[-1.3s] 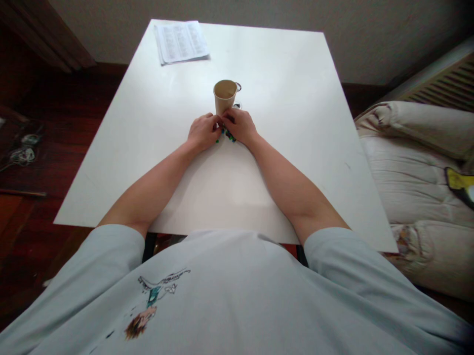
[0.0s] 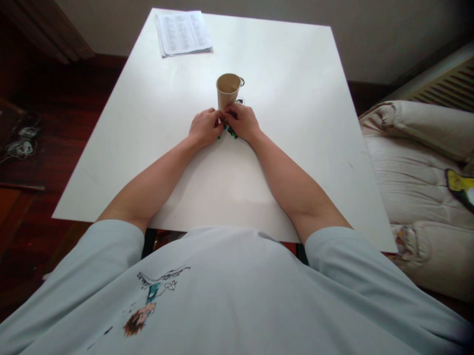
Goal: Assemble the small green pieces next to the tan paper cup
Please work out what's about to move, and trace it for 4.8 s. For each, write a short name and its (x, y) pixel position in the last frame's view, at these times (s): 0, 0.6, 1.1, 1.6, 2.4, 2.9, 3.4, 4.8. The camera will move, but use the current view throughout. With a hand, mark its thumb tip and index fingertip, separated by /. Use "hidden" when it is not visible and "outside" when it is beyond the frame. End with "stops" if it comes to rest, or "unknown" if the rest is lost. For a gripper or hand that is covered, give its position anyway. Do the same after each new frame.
right hand: (219, 112)/(222, 114) (224, 116)/(224, 119) (225, 117)/(224, 120) (225, 117)/(223, 119) (226, 125)/(224, 121) (225, 124)/(225, 124) (230, 126)/(227, 125) (237, 112)/(233, 112)

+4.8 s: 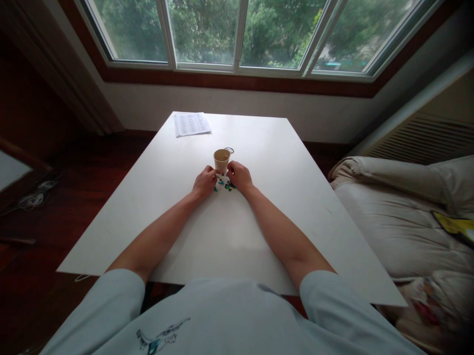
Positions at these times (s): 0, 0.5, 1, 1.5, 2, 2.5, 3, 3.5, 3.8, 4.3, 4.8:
left hand: (215, 176)/(221, 174) (218, 174)/(219, 177) (216, 173)/(218, 175) (214, 173)/(217, 173) (215, 173)/(218, 173) (212, 170)/(216, 171) (215, 168)/(220, 161) (219, 172)/(227, 157) (220, 174)/(226, 161) (212, 172)/(214, 173) (219, 180)/(217, 181)
right hand: (230, 172)/(227, 172) (238, 161)/(231, 159) (230, 164)/(223, 162) (226, 165)/(220, 156) (221, 167)/(218, 158) (234, 162)/(231, 158) (234, 166)/(232, 169) (235, 163)/(233, 166) (240, 160)/(237, 163) (234, 189)/(237, 185) (236, 189)/(234, 187)

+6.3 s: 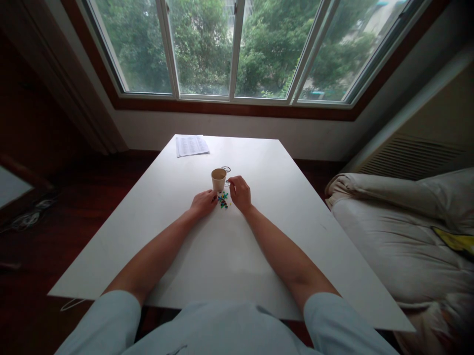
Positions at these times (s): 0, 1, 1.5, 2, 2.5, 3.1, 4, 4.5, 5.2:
right hand: (232, 183)/(227, 183) (220, 188)/(217, 180) (225, 193)/(227, 193) (222, 196)/(221, 196) stops

